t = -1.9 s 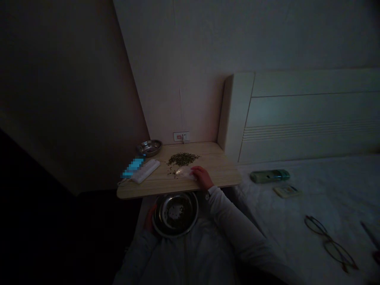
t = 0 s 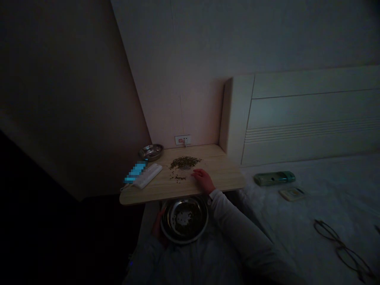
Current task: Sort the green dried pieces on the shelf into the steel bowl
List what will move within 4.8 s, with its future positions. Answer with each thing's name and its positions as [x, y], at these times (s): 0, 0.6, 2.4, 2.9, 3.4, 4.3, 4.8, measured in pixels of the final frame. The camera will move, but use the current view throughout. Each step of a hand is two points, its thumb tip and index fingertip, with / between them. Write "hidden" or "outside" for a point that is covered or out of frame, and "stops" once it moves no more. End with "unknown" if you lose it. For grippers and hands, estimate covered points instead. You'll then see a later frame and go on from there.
right hand: [194, 175]/[194, 172] [194, 174]/[194, 172] [188, 170]/[186, 169] [188, 174]/[186, 173] [190, 173]/[189, 171] [190, 176]/[188, 175] [191, 177]/[190, 175]

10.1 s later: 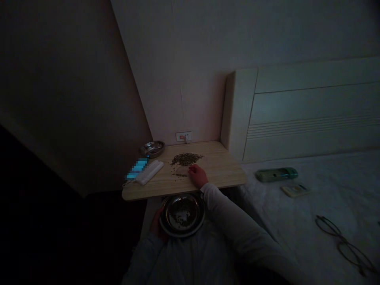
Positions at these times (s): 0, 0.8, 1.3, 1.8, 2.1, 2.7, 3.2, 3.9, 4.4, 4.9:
large steel bowl: [182, 215] [183, 214] [182, 214] [183, 214] [183, 214] [182, 215] [182, 215] [179, 215] [171, 215] [169, 216]
clear plastic scraper: [182, 169] [182, 170] [182, 170] [181, 170] [182, 170] [181, 171] [180, 171] [181, 172] [171, 177] [169, 183]
small batch of green dried pieces: [180, 175] [180, 175] [180, 176] [180, 176] [180, 176] [179, 176] [179, 177] [179, 177] [175, 178] [173, 179]
left hand: [167, 208]/[171, 205] [168, 208]/[173, 204] [168, 208]/[172, 204] [167, 208]/[172, 204] [167, 208]/[172, 204] [166, 208]/[172, 203] [166, 208]/[172, 204] [162, 210]/[167, 207] [155, 216]/[158, 212] [154, 218]/[158, 214]
right hand: [190, 171]/[189, 169] [190, 171]/[189, 168] [190, 171]/[189, 169] [190, 171]/[188, 169] [190, 172]/[188, 170] [189, 172]/[188, 170] [189, 174]/[187, 172] [188, 174]/[187, 172] [180, 180]/[179, 176] [178, 184]/[175, 180]

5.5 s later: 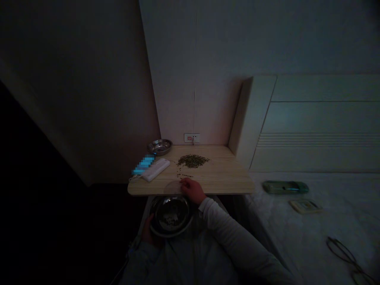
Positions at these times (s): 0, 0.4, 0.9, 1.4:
clear plastic scraper: [173, 188] [173, 188] [183, 174] [191, 167]
right hand: [183, 188]/[180, 184] [184, 189]/[180, 185] [189, 178]/[189, 175] [196, 174]/[198, 172]

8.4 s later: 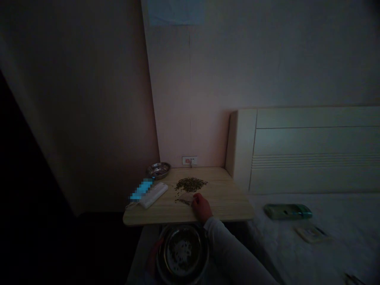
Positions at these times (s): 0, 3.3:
clear plastic scraper: [186, 197] [177, 205]
small batch of green dried pieces: [183, 201] [176, 209]
right hand: [195, 201]/[192, 198] [187, 208]/[182, 206]

